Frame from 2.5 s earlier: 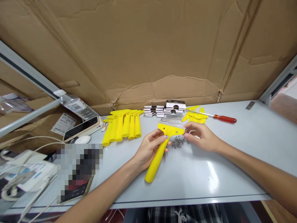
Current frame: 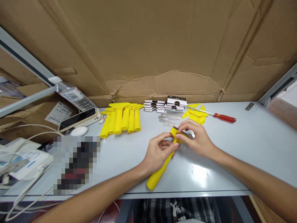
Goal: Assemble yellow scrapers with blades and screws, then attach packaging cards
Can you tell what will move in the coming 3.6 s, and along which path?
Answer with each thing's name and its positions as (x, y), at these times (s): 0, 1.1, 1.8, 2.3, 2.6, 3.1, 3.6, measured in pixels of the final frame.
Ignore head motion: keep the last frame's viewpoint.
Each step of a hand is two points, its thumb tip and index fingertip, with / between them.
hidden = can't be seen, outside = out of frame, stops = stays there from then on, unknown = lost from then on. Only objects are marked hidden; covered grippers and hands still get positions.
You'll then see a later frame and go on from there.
yellow scraper: (164, 160) (159, 142) (159, 144) (159, 147) stops
red-handled screwdriver: (213, 115) (214, 115) (218, 109) (208, 115) stops
small metal screw: (176, 136) (161, 121) (162, 123) (164, 124) stops
left hand: (181, 144)/(177, 139) (166, 128)/(163, 127) (168, 129)/(165, 127) stops
right hand: (177, 135)/(178, 135) (216, 119)/(217, 115) (225, 110)/(223, 108) (217, 116)/(219, 113) (216, 115)/(217, 113) stops

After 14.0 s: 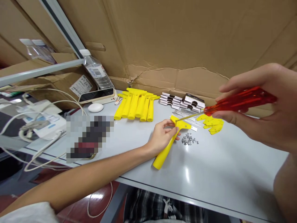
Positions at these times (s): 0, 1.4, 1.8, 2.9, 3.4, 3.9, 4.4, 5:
yellow scraper: (168, 142) (167, 138) (168, 138) (171, 145) (172, 142) (171, 143) (180, 139) (206, 128)
red-handled screwdriver: hidden (225, 124) (225, 125) (231, 127) stops
left hand: (181, 128)/(176, 126) (180, 124)/(177, 123) (181, 125)/(177, 121) (185, 133)/(181, 128) (183, 130)/(178, 123) (180, 127)/(168, 114) (185, 128)/(182, 128) (173, 102)/(176, 100)

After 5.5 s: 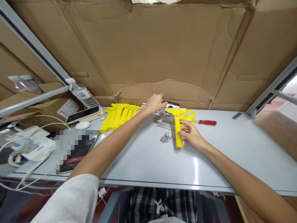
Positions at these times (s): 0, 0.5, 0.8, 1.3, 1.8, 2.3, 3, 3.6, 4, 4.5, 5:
yellow scraper: (178, 126) (178, 127) (181, 120) (181, 119) (175, 125) (175, 125) (182, 120) (179, 119) (181, 121) (178, 127) (175, 125)
black and white packaging card: (171, 105) (162, 100) (160, 110) (173, 118) (172, 131) (169, 134) (181, 143) (175, 138) (175, 137) (172, 138) (171, 133)
left hand: (165, 105)/(164, 99) (158, 103)/(155, 103) (154, 112)/(153, 114) (164, 126)/(165, 124) (166, 133)/(166, 123) (163, 132)/(165, 121) (171, 144)/(169, 144) (169, 136)/(163, 135) (170, 136)/(165, 128) (172, 138)/(169, 130) (174, 142)/(169, 132)
right hand: (177, 133)/(177, 123) (178, 132)/(178, 123) (181, 128)/(180, 120) (183, 125)/(183, 118) (177, 131)/(178, 123) (177, 131)/(177, 124) (184, 121)/(184, 116) (178, 128)/(178, 120) (177, 130)/(178, 121) (176, 134)/(173, 129) (176, 131)/(178, 126)

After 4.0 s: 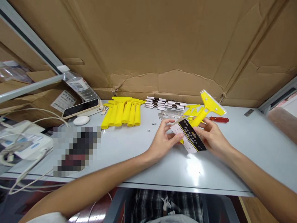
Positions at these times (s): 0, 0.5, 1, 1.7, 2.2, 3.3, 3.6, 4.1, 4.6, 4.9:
yellow scraper: (199, 118) (194, 125) (189, 123) (187, 126) (192, 138) (194, 153) (193, 151) (193, 151) (195, 151) (200, 150)
black and white packaging card: (189, 136) (186, 137) (184, 131) (186, 124) (199, 116) (192, 131) (191, 129) stops
left hand: (185, 135)/(176, 125) (188, 138)/(181, 127) (189, 142)/(180, 129) (193, 147)/(189, 136) (197, 167)/(186, 148) (183, 140)/(176, 143) (184, 148)/(179, 150) (165, 164)/(168, 147) stops
right hand: (192, 128)/(191, 118) (191, 132)/(184, 127) (190, 129)/(190, 123) (195, 129)/(193, 120) (203, 117)/(204, 114) (196, 128)/(195, 127) (200, 121)/(199, 119) (205, 155)/(208, 139) (195, 145)/(199, 139) (196, 141)/(195, 135)

